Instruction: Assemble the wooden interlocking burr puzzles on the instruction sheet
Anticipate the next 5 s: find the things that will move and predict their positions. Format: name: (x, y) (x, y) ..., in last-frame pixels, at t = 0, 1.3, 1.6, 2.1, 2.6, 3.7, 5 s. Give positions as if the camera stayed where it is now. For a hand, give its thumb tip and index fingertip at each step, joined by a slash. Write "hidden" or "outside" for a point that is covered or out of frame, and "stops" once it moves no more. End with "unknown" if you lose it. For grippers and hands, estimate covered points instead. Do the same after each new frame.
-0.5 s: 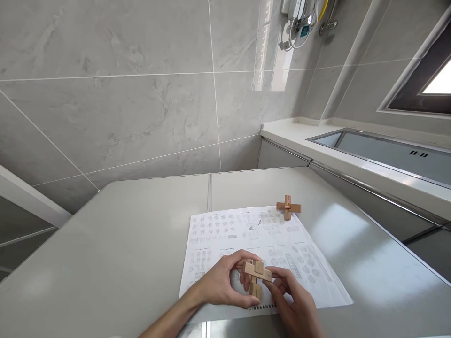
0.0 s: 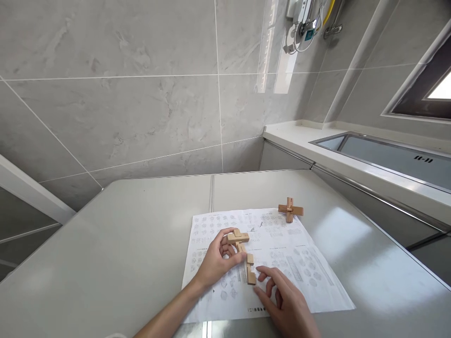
light wooden burr puzzle assembly: (238, 240) (251, 266) (252, 267) (256, 271) (255, 271) (257, 270) (259, 272)
notched light wooden puzzle piece: (251, 269) (261, 272) (259, 274) (262, 271) (261, 272) hidden hidden
left hand: (246, 254)/(239, 233) (257, 292)/(259, 255) (259, 292)/(261, 256) (265, 300)/(261, 258) (257, 300)/(263, 260) (265, 303)/(266, 267) (265, 307)/(258, 247)
right hand: (257, 285)/(256, 275) (262, 275)/(259, 266) (262, 279)/(257, 270) (274, 277)/(270, 268) (266, 275)/(258, 274) (268, 276)/(264, 274) (270, 273)/(265, 270)

